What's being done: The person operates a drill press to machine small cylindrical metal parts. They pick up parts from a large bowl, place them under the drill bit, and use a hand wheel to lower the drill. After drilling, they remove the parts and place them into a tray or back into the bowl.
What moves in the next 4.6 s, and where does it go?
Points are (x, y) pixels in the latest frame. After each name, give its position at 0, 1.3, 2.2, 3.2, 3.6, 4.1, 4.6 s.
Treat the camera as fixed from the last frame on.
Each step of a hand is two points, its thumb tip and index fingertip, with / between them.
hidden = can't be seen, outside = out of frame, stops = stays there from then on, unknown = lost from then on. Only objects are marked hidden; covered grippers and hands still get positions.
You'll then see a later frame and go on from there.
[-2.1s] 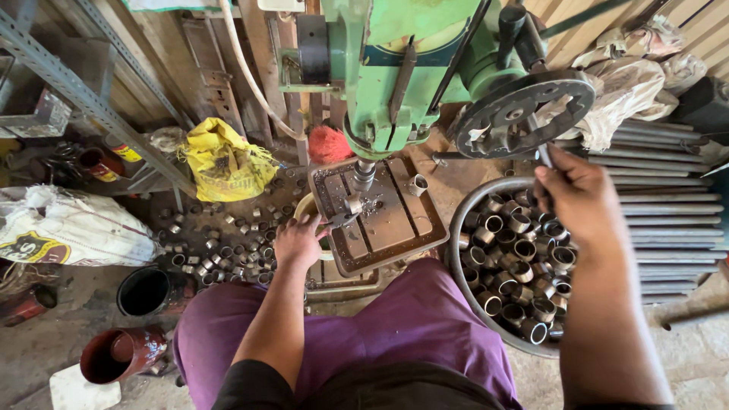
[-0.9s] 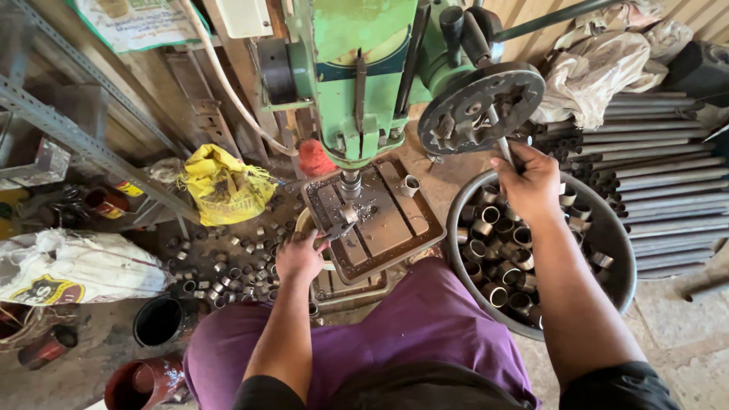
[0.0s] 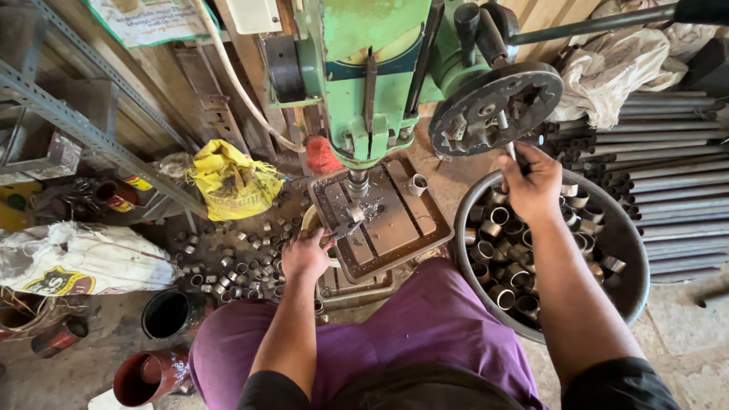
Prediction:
metal pliers: (339, 232) (339, 231) (340, 229) (340, 232) (340, 233) (334, 228) (322, 235)
short steel sleeve: (355, 214) (355, 213) (356, 213) (355, 215) (355, 216) (350, 211) (335, 215)
left hand: (333, 241)/(322, 233) (332, 240)/(321, 234) (332, 241)/(321, 232) (330, 243)/(321, 236) (329, 244)/(321, 237) (325, 251)/(316, 232) (307, 257)/(300, 246)
right hand: (503, 158)/(502, 147) outside (532, 137)/(535, 148) (511, 144)/(509, 144) (503, 147)/(505, 136) (586, 158)/(713, 89) (564, 206)/(575, 189)

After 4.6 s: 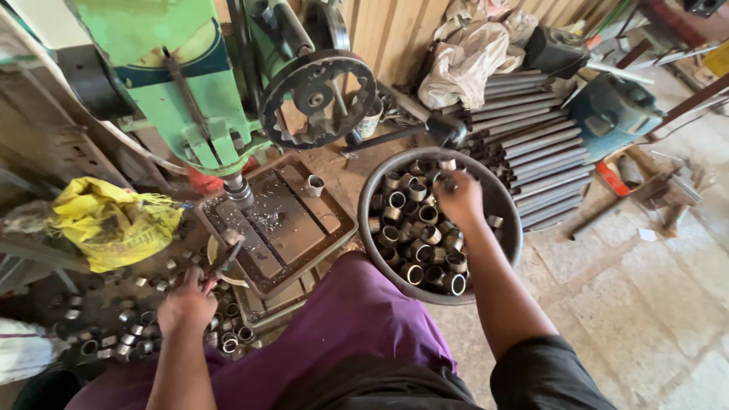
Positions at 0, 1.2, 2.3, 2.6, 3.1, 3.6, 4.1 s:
metal pliers: (223, 261) (305, 260) (255, 269) (239, 255) stops
short steel sleeve: hidden (366, 246) (271, 249) (251, 233) stops
left hand: (209, 288)/(200, 278) (267, 290)/(276, 279) (246, 281)/(233, 273) (234, 266)/(220, 263) stops
right hand: (439, 183)/(445, 167) (369, 233)/(344, 220) (369, 179)/(367, 180) (503, 86)/(463, 78) (404, 138)/(394, 129) (393, 140)/(383, 131) (383, 145)/(381, 132)

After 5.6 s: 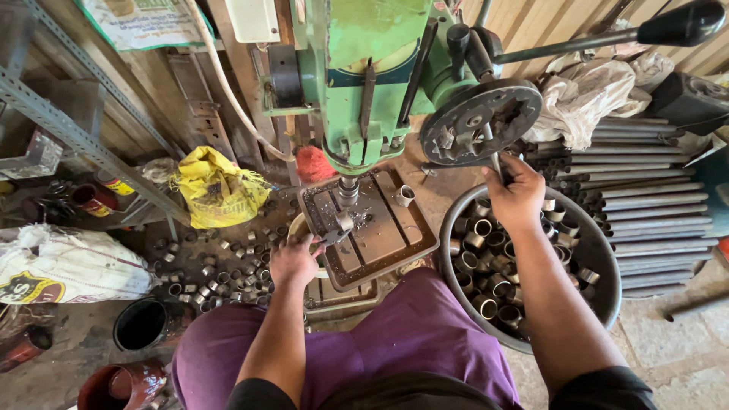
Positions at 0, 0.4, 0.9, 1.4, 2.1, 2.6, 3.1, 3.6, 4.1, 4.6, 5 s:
left hand: (322, 249)/(311, 243) (321, 248)/(311, 243) (316, 251)/(310, 244) (316, 255)/(309, 238) (319, 251)/(312, 243) (321, 250)/(313, 240) (320, 249)/(313, 241) (318, 248)/(311, 241) (321, 247)/(312, 242) (319, 260)/(307, 244) (303, 261)/(301, 245)
right hand: (486, 170)/(492, 157) (483, 167)/(490, 156) (505, 71)/(480, 74) (491, 22)/(476, 15) (489, 19)/(476, 13) (504, 49)/(504, 17) (520, 168)/(528, 173) (498, 162)/(503, 158) (484, 163)/(489, 157) (553, 163)/(654, 107) (603, 218)/(627, 203)

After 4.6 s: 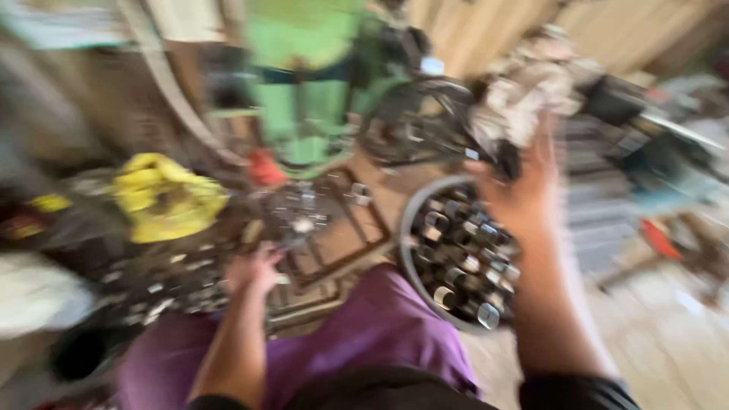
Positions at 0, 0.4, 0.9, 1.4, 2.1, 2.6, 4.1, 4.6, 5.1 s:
metal pliers: (285, 243) (288, 247) (212, 271) (259, 258) (358, 285) (355, 266) (296, 244) stops
three-spoke feed lever with black knobs: (410, 55) (410, 55) (410, 55) (410, 55) (410, 55) (410, 55) (441, 68) stops
short steel sleeve: hidden hidden hidden (481, 257) (387, 278) (403, 244) (311, 226) stops
left hand: (287, 268)/(274, 252) (270, 269)/(267, 253) (217, 301)/(209, 290) (257, 292)/(256, 278) (342, 307)/(352, 301) (329, 294)/(331, 274) (287, 254)/(274, 251) stops
right hand: (495, 159)/(574, 105) (548, 209)/(567, 194) (505, 258)/(514, 238) (493, 246)/(485, 237) (396, 286)/(380, 246) (396, 248)/(398, 225) (462, 168)/(460, 160) (464, 166)/(461, 164) (450, 167)/(452, 175)

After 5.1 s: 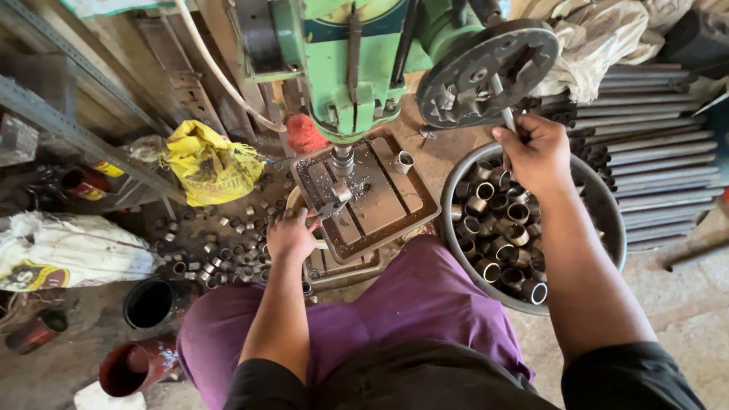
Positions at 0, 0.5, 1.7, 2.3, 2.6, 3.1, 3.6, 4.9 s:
metal pliers: (328, 211) (328, 210) (326, 209) (326, 211) (325, 212) (324, 211) (324, 212) (306, 211)
three-spoke feed lever with black knobs: (490, 9) outside (490, 3) outside outside outside outside (484, 3)
short steel sleeve: (342, 192) (342, 191) (340, 191) (340, 192) (340, 195) (338, 193) (339, 194) (322, 191)
left hand: (319, 221)/(306, 217) (319, 220)/(308, 217) (316, 223)/(306, 218) (313, 226)/(307, 218) (311, 227)/(304, 217) (314, 225)/(304, 217) (312, 225)/(304, 216) (291, 244)/(289, 226)
right hand: (498, 131)/(500, 139) (490, 127)/(490, 134) (487, 111)/(480, 128) outside (538, 34)/(518, 30) (501, 119)/(509, 115) (489, 115)/(496, 107) (609, 188)/(657, 159)

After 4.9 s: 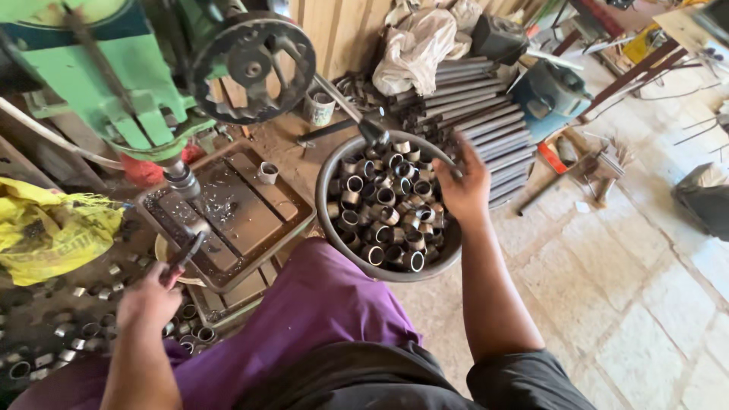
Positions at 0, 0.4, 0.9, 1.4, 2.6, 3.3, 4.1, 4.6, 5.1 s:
metal pliers: (185, 253) (109, 306) (102, 314) (279, 266) (213, 262) (209, 249) stops
three-spoke feed lever with black knobs: (260, 23) (260, 23) (260, 23) (260, 23) (260, 23) (282, 26) (282, 22) stops
short steel sleeve: (198, 228) (114, 285) hidden hidden hidden hidden hidden hidden hidden
short steel sleeve: hidden hidden (416, 227) (322, 234) (226, 240) (220, 227) stops
left hand: (174, 293)/(167, 274) (127, 325)/(117, 315) (125, 326)/(113, 316) (247, 301)/(265, 282) (199, 279)/(187, 266) (200, 262)/(188, 258) stops
right hand: (434, 163)/(458, 134) (412, 245)/(411, 232) (411, 226)/(408, 213) (324, 234)/(312, 221) (394, 131)/(383, 141) (362, 131)/(352, 118) (342, 137)/(342, 134) stops

